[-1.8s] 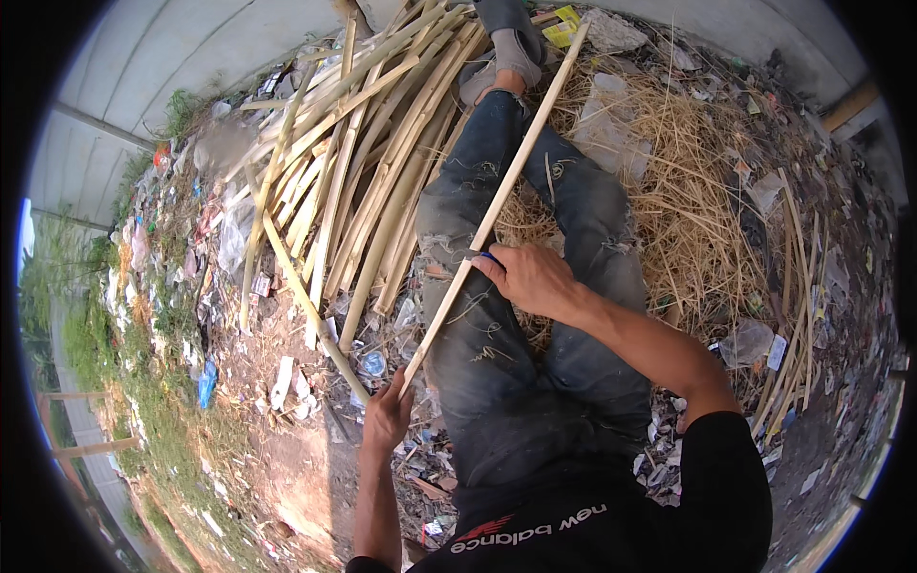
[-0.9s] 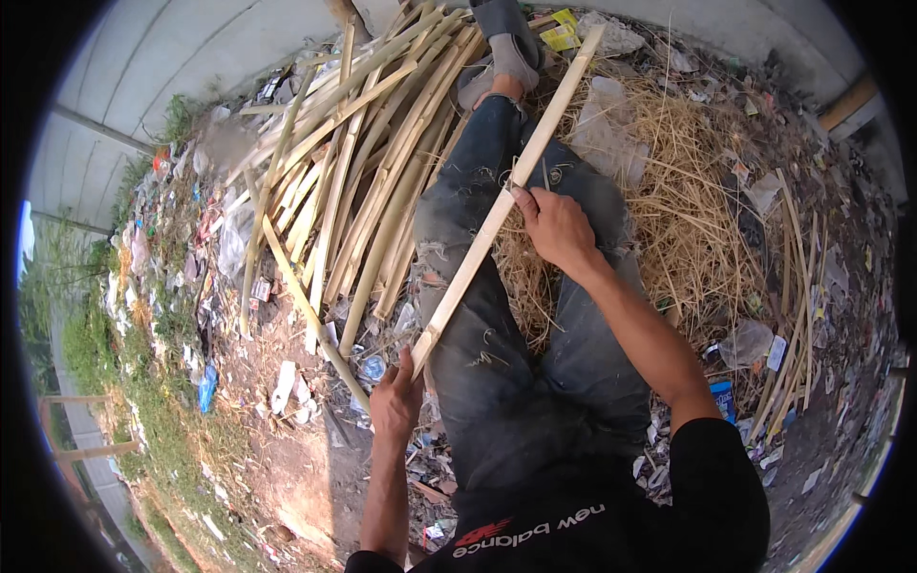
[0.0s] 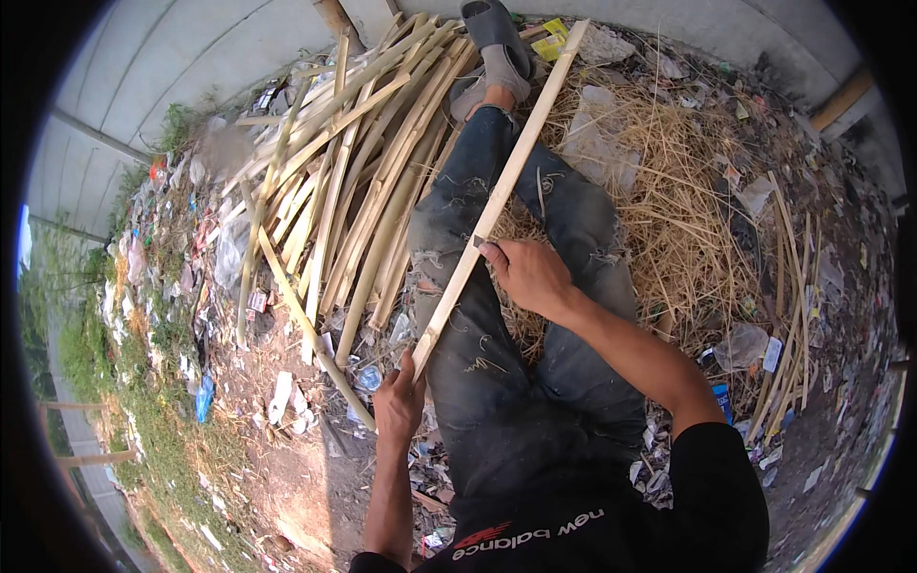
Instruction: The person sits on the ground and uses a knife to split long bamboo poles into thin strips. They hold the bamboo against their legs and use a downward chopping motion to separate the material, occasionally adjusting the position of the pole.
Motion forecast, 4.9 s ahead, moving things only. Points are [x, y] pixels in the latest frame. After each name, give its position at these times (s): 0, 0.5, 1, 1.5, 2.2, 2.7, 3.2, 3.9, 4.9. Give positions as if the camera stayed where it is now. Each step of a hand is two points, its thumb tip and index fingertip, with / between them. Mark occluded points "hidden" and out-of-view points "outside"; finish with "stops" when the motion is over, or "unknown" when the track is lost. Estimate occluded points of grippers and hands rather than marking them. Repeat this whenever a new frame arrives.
long flat bamboo strip: [499, 198] [493, 198] [481, 202] [480, 201] [494, 213] [478, 243] [475, 206] [481, 162] [293, 176]
blue utility knife: [489, 246] [450, 334] [468, 253] [474, 238] [476, 267] [481, 272] [476, 273] [493, 269] [548, 302]
left hand: [420, 380]/[406, 349] [425, 373]/[415, 356] [417, 375]/[414, 396] [421, 368]/[415, 394] [436, 364]/[406, 332] unknown
right hand: [484, 247]/[504, 258] [453, 321]/[478, 324] [459, 258]/[478, 265] [461, 259]/[481, 270] [454, 276]/[473, 276] [460, 279]/[476, 271] [454, 279]/[471, 270] [462, 284]/[495, 286] [523, 312]/[534, 285]

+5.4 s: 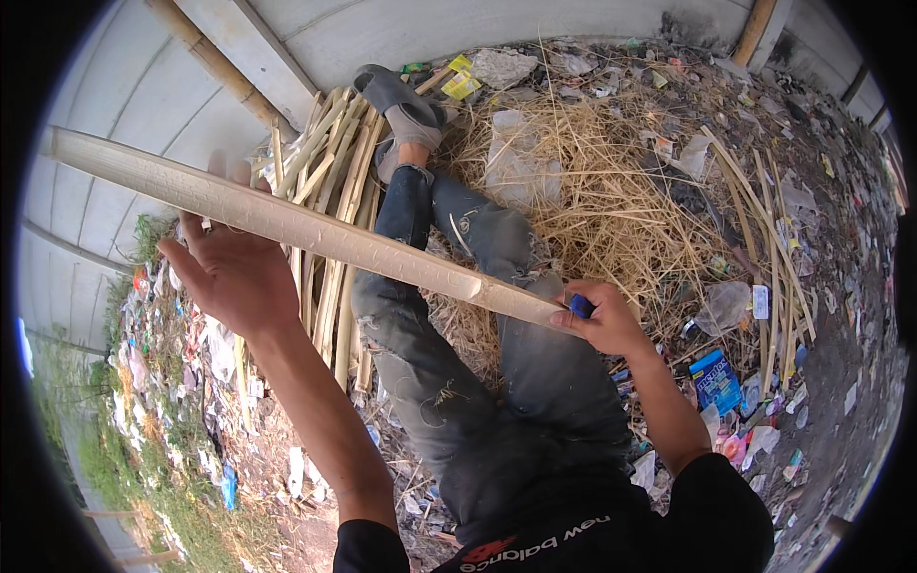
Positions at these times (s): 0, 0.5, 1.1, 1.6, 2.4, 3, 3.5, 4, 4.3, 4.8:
long flat bamboo strip: [315, 232] [511, 143] [527, 111] [486, 56] [419, 23] [453, 25] [473, 5] [459, 8] outside outside
blue utility knife: [579, 305] [604, 356] stops
machete with dark blade: [714, 241] [714, 241] [714, 241] [713, 214] [700, 212] [764, 212] [700, 77] [587, 120] [596, 130] [684, 119]
left hand: [174, 232]/[198, 175] [439, 72]/[471, 53] outside/[503, 10] [456, 19]/[486, 34] [437, 17]/[469, 40] outside/[464, 9] outside/[493, 6] outside/[483, 7] outside/[494, 5] outside/[496, 4]
right hand: [552, 323]/[564, 305] [617, 343]/[624, 333] [716, 283]/[730, 274] [736, 259]/[748, 249] [706, 269]/[708, 264] [758, 286]/[758, 292] [717, 135]/[677, 138] [613, 189]/[594, 214] [594, 229]/[586, 236] [656, 181]/[618, 194]

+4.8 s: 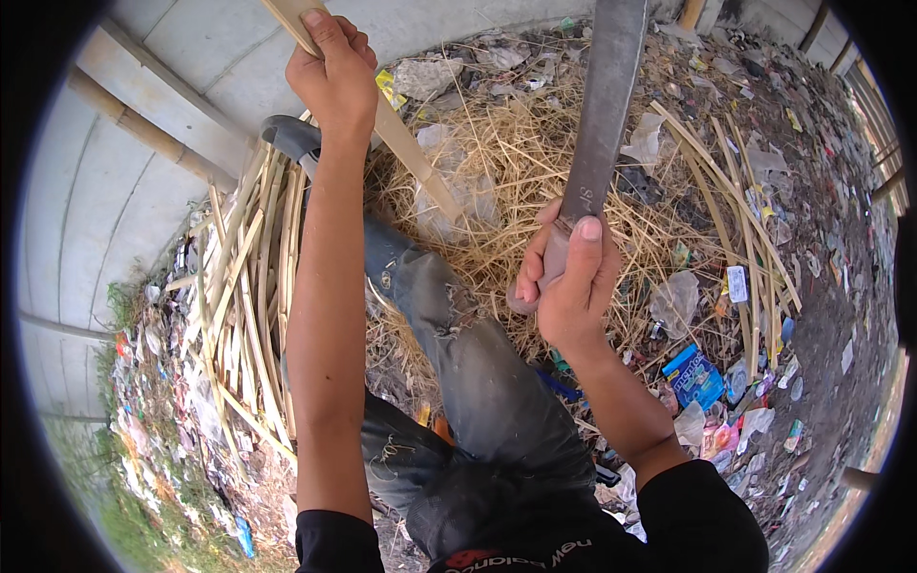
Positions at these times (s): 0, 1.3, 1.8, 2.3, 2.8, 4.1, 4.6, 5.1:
long flat bamboo strip: [312, 36] [315, 20] [263, 45] [282, 45] [255, 71] [413, 347] [413, 349] [417, 355]
blue utility knife: [560, 387] [560, 387] [560, 387] [560, 387] [560, 387] [566, 367] [585, 347] [529, 323]
machete with dark blade: [599, 136] [493, 264] [542, 179] [444, 178] [576, 227] [690, 262] stops
left hand: [311, 9]/[351, 35] outside/[366, 32] [266, 36]/[313, 57] [284, 28]/[321, 54] [245, 55]/[291, 71] [391, 427]/[407, 418] [427, 370]/[400, 335] [395, 386]/[383, 374]
right hand: [573, 219]/[531, 236] [518, 301]/[520, 309] [526, 267]/[509, 281] [482, 263]/[474, 279] [587, 266]/[589, 277] [573, 384]/[578, 363] [581, 337]/[582, 338] [525, 313]/[532, 324]

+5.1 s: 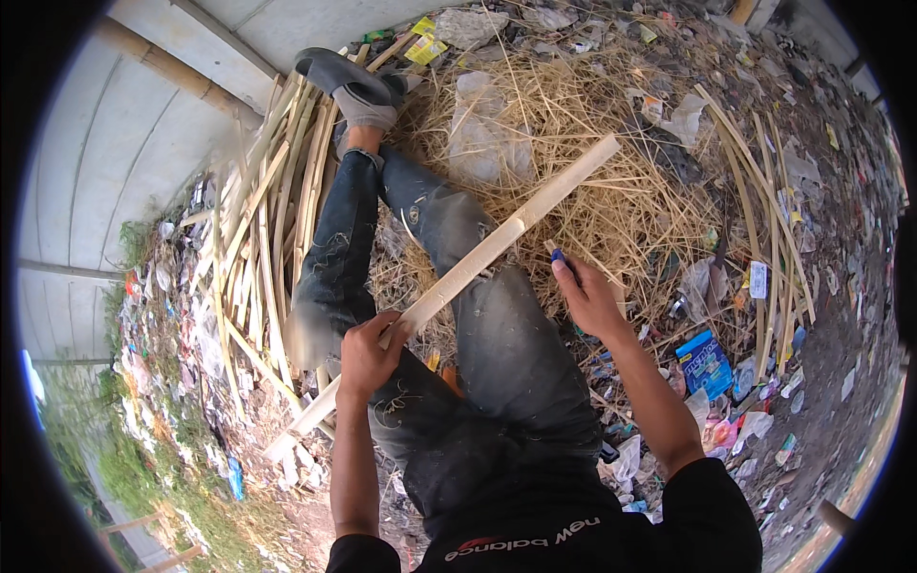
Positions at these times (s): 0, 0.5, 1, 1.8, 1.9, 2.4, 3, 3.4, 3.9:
long flat bamboo strip: [437, 297] [532, 236] [529, 162] [476, 129] [474, 129] [451, 119] [608, 171] [497, 92] [478, 74]
blue utility knife: [566, 268] [580, 205] [576, 173] [498, 254] [494, 253] [485, 223] [622, 63] [562, 198] [514, 174]
left hand: [411, 327]/[400, 313] [465, 355]/[445, 317] [463, 345]/[453, 342] [490, 262]/[480, 274] [489, 263]/[481, 275] [479, 254]/[474, 266] [517, 359]/[508, 359] [510, 241]/[503, 250] [506, 229]/[496, 242]
right hand: [554, 265]/[559, 279] [556, 194]/[558, 209] [555, 189]/[565, 194] [515, 256]/[525, 253] [512, 254]/[525, 254] [501, 219]/[514, 217] [615, 85]/[629, 88] [556, 201]/[568, 205] [527, 185]/[538, 184]

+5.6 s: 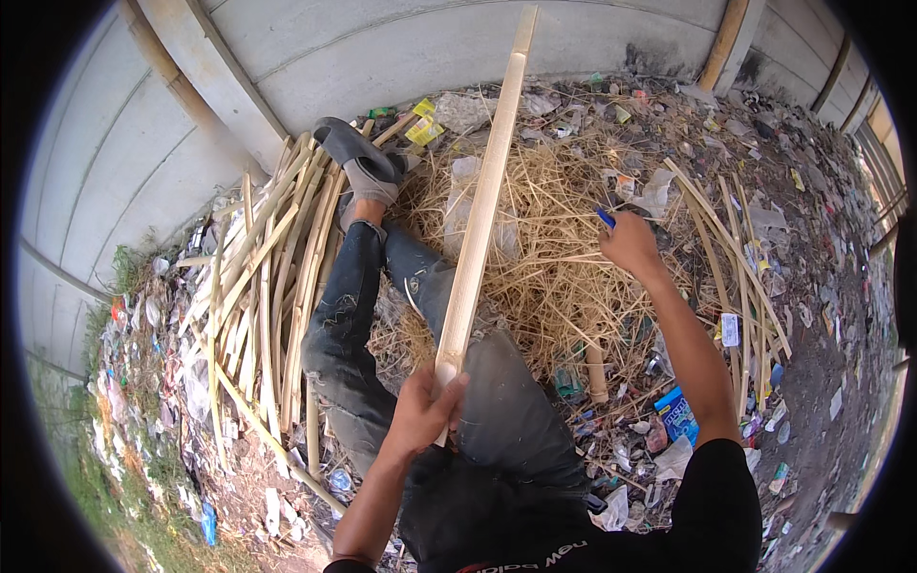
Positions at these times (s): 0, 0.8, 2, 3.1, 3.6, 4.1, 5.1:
long flat bamboo strip: [483, 208] [499, 227] [511, 202] [482, 197] [579, 234] [500, 172] [475, 179]
blue utility knife: [606, 219] [517, 224] [556, 257] [493, 298] [584, 168] [521, 288] [515, 291]
left hand: [465, 378]/[458, 383] [496, 369]/[483, 380] [497, 343]/[488, 362] [480, 325]/[473, 333] [500, 401]/[491, 396] [490, 313]/[486, 322] [475, 325]/[463, 334]
right hand: [606, 235]/[613, 235] [537, 231]/[538, 233] [557, 265]/[567, 273] [511, 291]/[516, 293] [586, 182]/[594, 181] [527, 294]/[533, 290] [525, 300]/[530, 296]

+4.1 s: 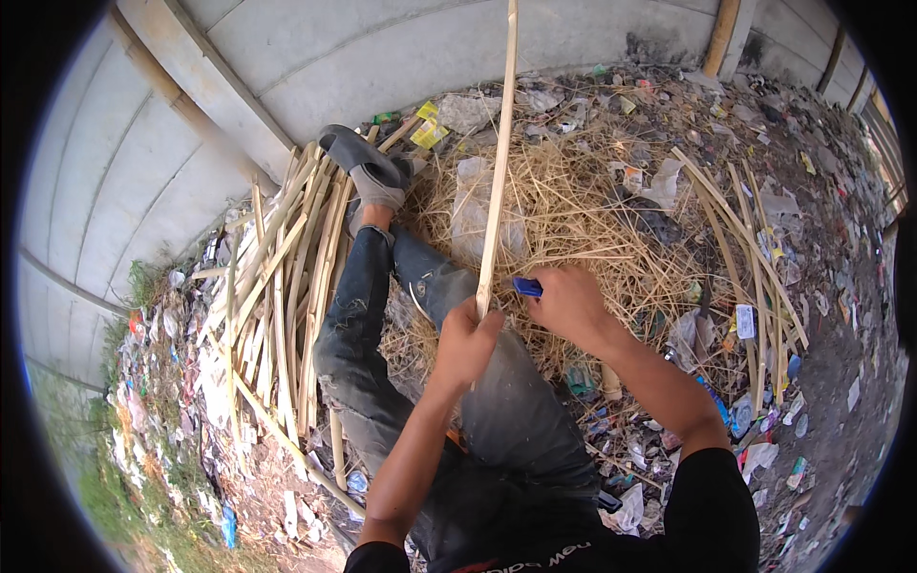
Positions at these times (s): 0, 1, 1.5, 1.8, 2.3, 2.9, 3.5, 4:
long flat bamboo strip: [500, 172] [476, 181] [472, 188] [508, 228] [528, 288] [518, 330] [507, 333] [508, 332]
blue utility knife: [527, 288] [522, 291] [488, 282] [535, 197] [604, 175] [679, 170] [580, 273] [588, 263]
left hand: [496, 314]/[493, 323] [482, 326]/[471, 335] [473, 333]/[458, 339] [481, 392]/[465, 395] [436, 472]/[417, 463] [387, 511]/[375, 498] [391, 487]/[367, 485] [381, 478]/[358, 476]
right hand: [534, 294]/[540, 290] [532, 299]/[537, 296] [508, 279]/[511, 281] [552, 201]/[554, 207] [617, 182]/[618, 184] [662, 176]/[670, 192] [572, 272]/[578, 275] [583, 257]/[590, 289]

